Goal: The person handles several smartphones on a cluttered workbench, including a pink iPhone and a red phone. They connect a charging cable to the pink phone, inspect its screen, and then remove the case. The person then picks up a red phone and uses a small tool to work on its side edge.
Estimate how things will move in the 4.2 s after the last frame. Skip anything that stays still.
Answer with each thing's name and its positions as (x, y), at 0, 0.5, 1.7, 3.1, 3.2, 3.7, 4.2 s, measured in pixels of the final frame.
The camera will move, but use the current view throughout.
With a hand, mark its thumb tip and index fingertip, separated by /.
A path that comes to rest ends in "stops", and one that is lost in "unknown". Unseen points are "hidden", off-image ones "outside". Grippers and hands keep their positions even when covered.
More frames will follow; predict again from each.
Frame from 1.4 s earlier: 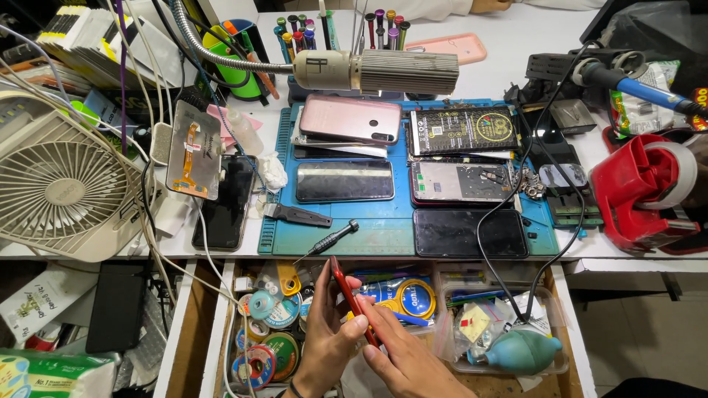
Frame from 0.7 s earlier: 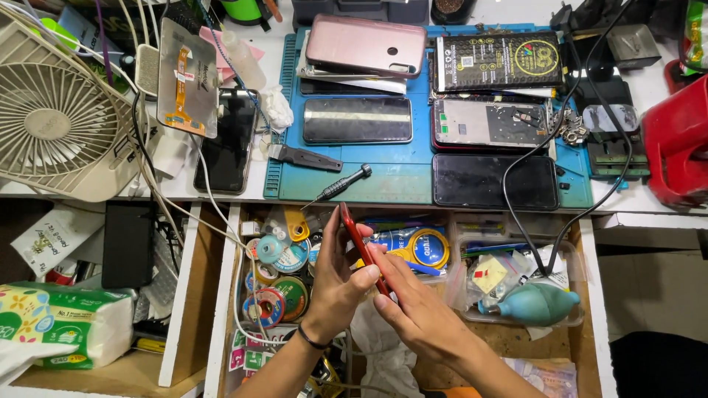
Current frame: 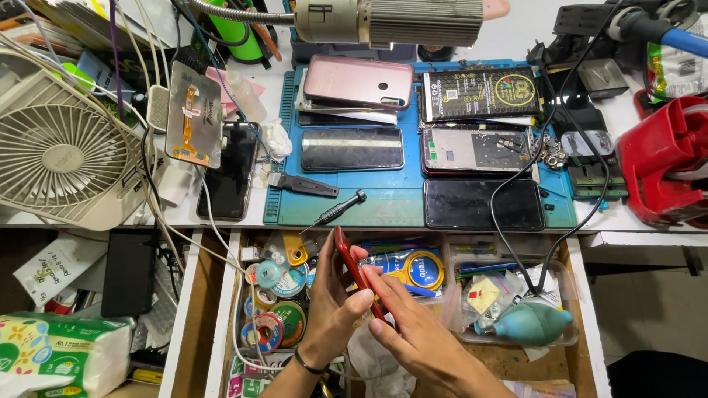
red smartphone: (358, 274) (358, 274) (358, 274) (363, 260) stops
right hand: (369, 320)/(364, 268) (370, 319)/(365, 268) (369, 317)/(364, 267) (381, 294)/(365, 265) stops

